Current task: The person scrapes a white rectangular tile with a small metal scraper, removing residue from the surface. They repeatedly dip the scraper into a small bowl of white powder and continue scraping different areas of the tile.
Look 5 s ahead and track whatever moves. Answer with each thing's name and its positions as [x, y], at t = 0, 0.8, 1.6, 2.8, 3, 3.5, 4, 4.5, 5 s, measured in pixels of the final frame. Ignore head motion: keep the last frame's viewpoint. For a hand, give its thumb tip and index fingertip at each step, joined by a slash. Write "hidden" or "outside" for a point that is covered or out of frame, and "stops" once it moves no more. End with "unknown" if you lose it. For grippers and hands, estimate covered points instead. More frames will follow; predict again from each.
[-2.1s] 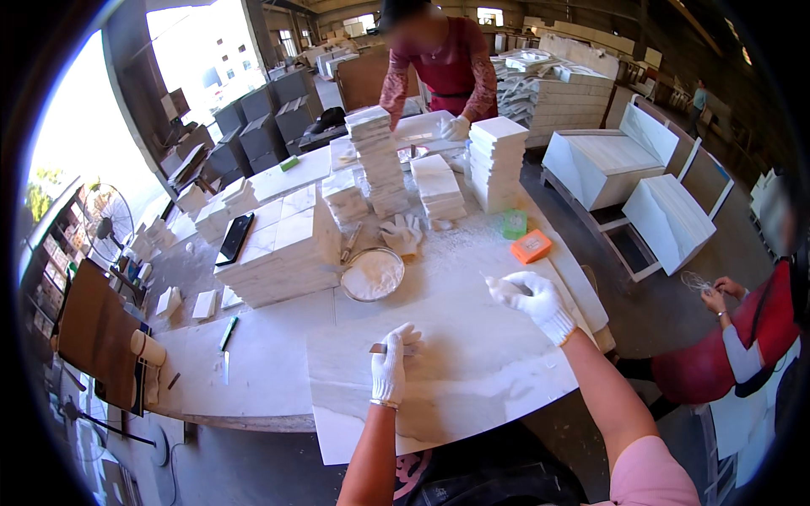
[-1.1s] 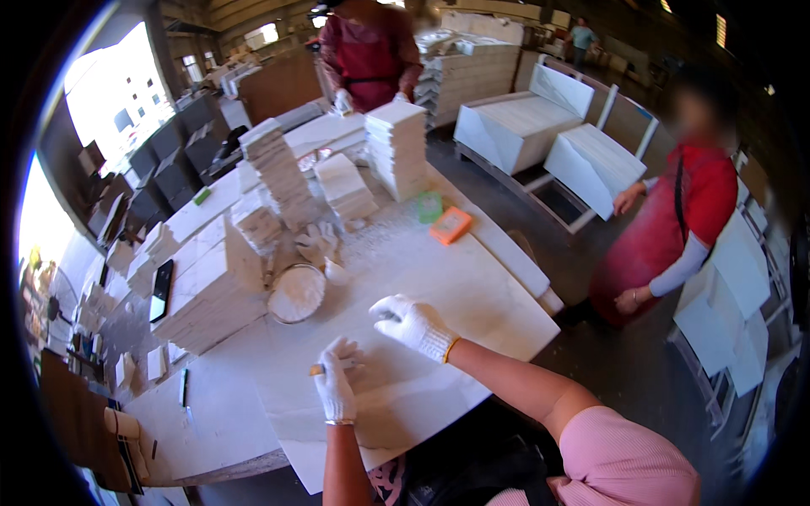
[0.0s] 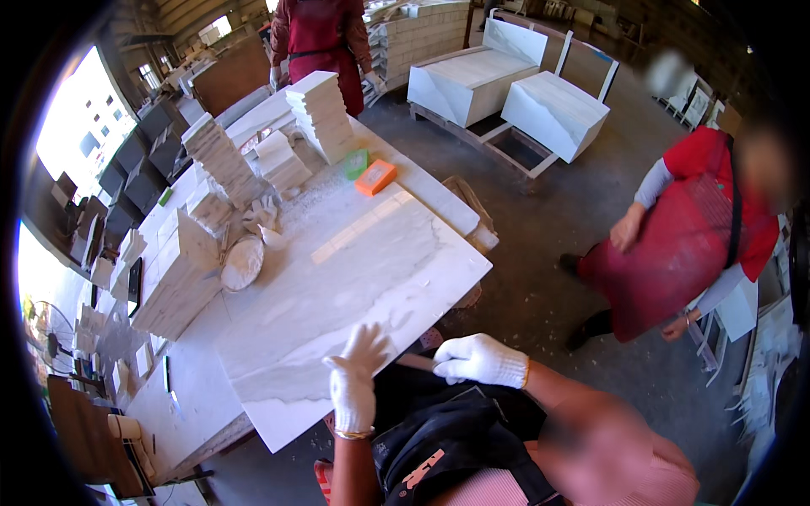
small metal scraper blade: [418, 362] [430, 308] [446, 284] [416, 259] [425, 246] [412, 252] [477, 232] [504, 241] [477, 250]
left hand: [328, 359]/[366, 328] [366, 376]/[346, 354] [365, 382]/[350, 362] [368, 381]/[353, 361] [372, 381]/[355, 362] [374, 376]/[353, 354] [343, 362]/[318, 346] [350, 290]/[325, 271] [348, 290]/[326, 269]
right hand: [442, 367]/[441, 367] [446, 316]/[443, 322] [457, 299]/[449, 306] [428, 261]/[425, 270] [433, 253]/[429, 259] [428, 257]/[424, 264] [488, 245]/[481, 248] [514, 258]/[509, 261] [490, 257]/[488, 267]

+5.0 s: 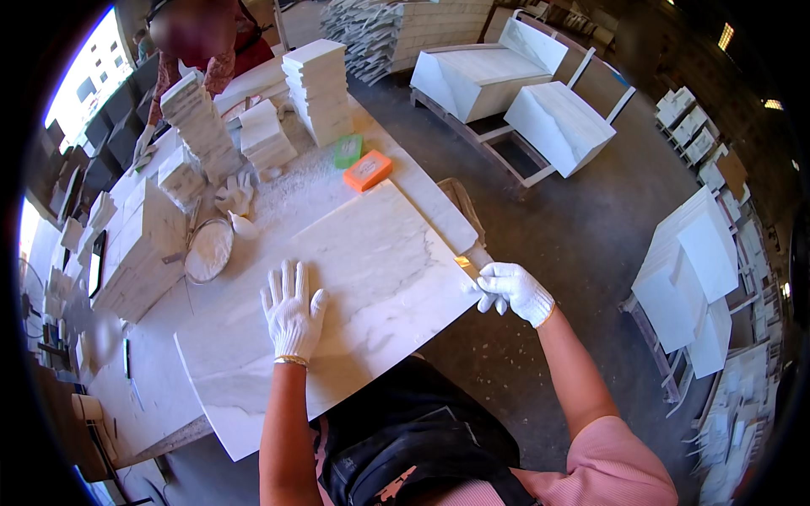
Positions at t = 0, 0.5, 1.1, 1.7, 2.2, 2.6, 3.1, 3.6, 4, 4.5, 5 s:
small metal scraper blade: [468, 268] [477, 265] [460, 269] [463, 274] [469, 272] [477, 262] [480, 256] [468, 267] [481, 279] [469, 286] [465, 288]
right hand: [481, 279]/[477, 288] [488, 269]/[487, 279] [478, 275]/[464, 259] [480, 279]/[467, 268] [488, 278]/[475, 266] [493, 268]/[481, 253] [495, 264]/[483, 249] [487, 271]/[473, 259] [494, 283]/[481, 273] [489, 292]/[475, 283] [484, 291]/[469, 280]

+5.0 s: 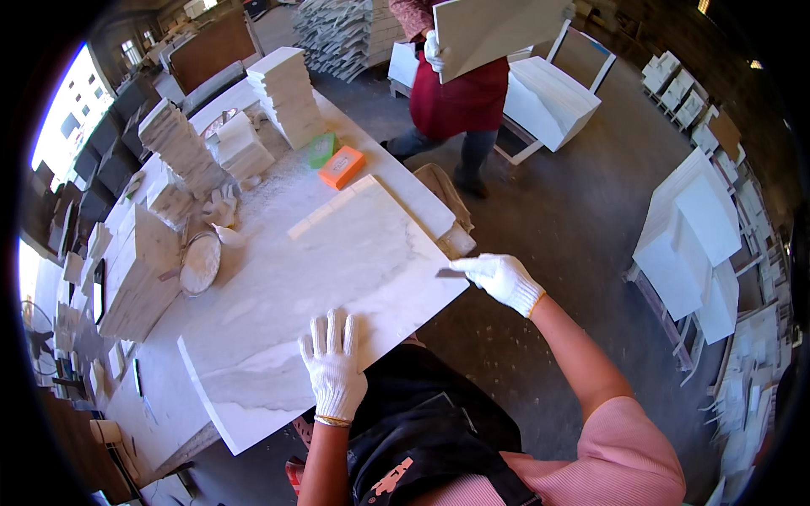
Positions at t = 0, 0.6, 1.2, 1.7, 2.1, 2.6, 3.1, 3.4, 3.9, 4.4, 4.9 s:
small metal scraper blade: [451, 273] [448, 275] [415, 312] [403, 313] [406, 329] [388, 334] [412, 297] [395, 306] [409, 309] [418, 285] [390, 273]
left hand: [348, 363]/[350, 319] [350, 361]/[352, 318] [350, 360]/[352, 317] [352, 358]/[351, 314] [353, 357]/[350, 315] [356, 352]/[351, 309] [383, 315]/[365, 291] [369, 331]/[342, 301] [341, 324]/[312, 287] [298, 298]/[271, 274] unknown
right hand: [470, 275]/[453, 265] [467, 282]/[452, 269] [434, 319]/[424, 301] [419, 323]/[407, 306] [426, 336]/[408, 324] [410, 336]/[400, 322] [427, 307]/[417, 283] [410, 311]/[400, 288] [419, 322]/[407, 299] [435, 287]/[437, 282] [407, 285]/[393, 267]

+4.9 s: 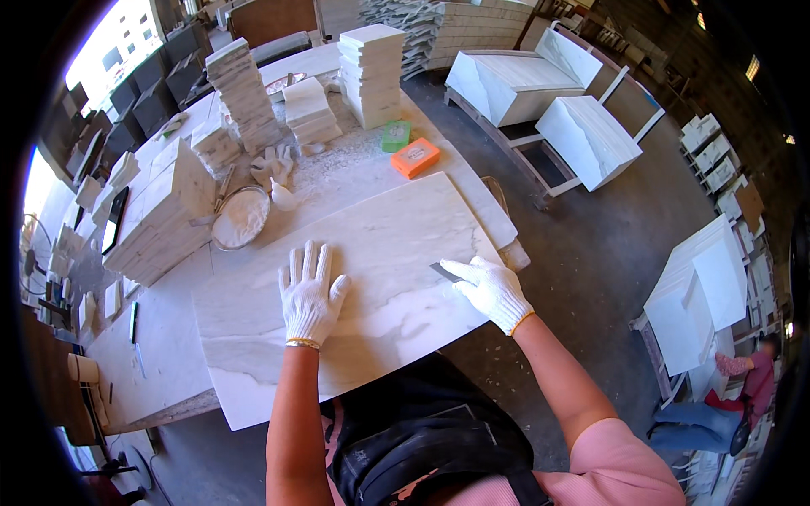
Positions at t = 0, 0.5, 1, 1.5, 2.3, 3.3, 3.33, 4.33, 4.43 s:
small metal scraper blade: [445, 272] [458, 292] [454, 280] [464, 309] [431, 298] [345, 294] [348, 293] [527, 266] [483, 272]
right hand: [459, 287]/[449, 266] [474, 305]/[462, 286] [468, 293]/[454, 273] [481, 316]/[465, 295] [448, 310]/[437, 288] [370, 291]/[364, 293] [362, 297]/[356, 299] [527, 269]/[516, 268] [493, 284]/[481, 287]

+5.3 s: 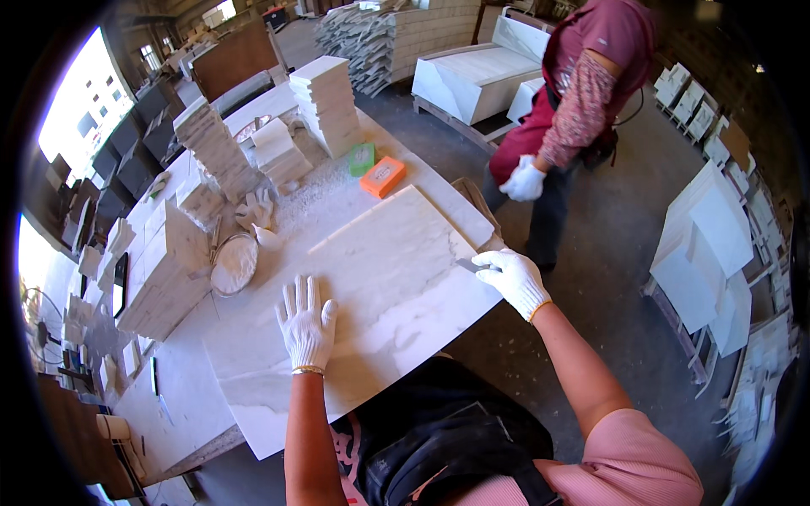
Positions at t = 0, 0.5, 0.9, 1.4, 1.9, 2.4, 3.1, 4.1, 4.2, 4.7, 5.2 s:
small metal scraper blade: [470, 264] [457, 264] [418, 306] [425, 319] [447, 348] [490, 327] [433, 323] [268, 260] [267, 260] [264, 259] [298, 248]
right hand: [480, 273]/[478, 264] [467, 274]/[463, 265] [433, 309]/[425, 297] [437, 325]/[425, 312] [464, 357]/[458, 345] [497, 332]/[489, 330] [446, 347]/[430, 306] [271, 260]/[274, 257] [269, 258]/[273, 257] [268, 259]/[270, 257] [313, 252]/[313, 244]

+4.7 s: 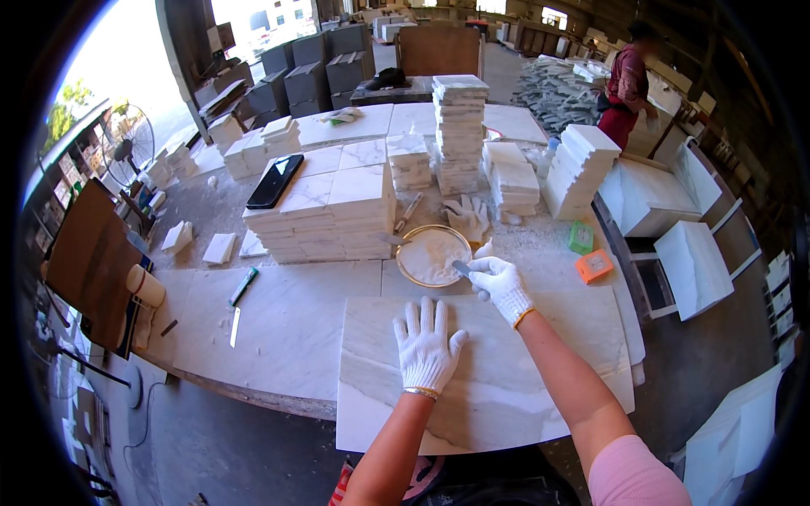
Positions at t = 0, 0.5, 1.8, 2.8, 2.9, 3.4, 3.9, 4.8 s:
small metal scraper blade: [462, 268] [522, 288] [629, 382] [643, 397] [641, 397] [635, 389] [624, 383] [614, 381]
left hand: [462, 332]/[439, 304] [452, 332]/[434, 303] [449, 353]/[434, 320] [606, 467]/[620, 436] [597, 461]/[606, 430] [521, 441]/[532, 398] stops
right hand: [468, 272]/[467, 270] [537, 301]/[532, 291] [636, 395]/[633, 385] [647, 411]/[646, 401] [646, 410]/[644, 402] [641, 403]/[638, 395] [632, 395]/[628, 386] [620, 390]/[621, 381]

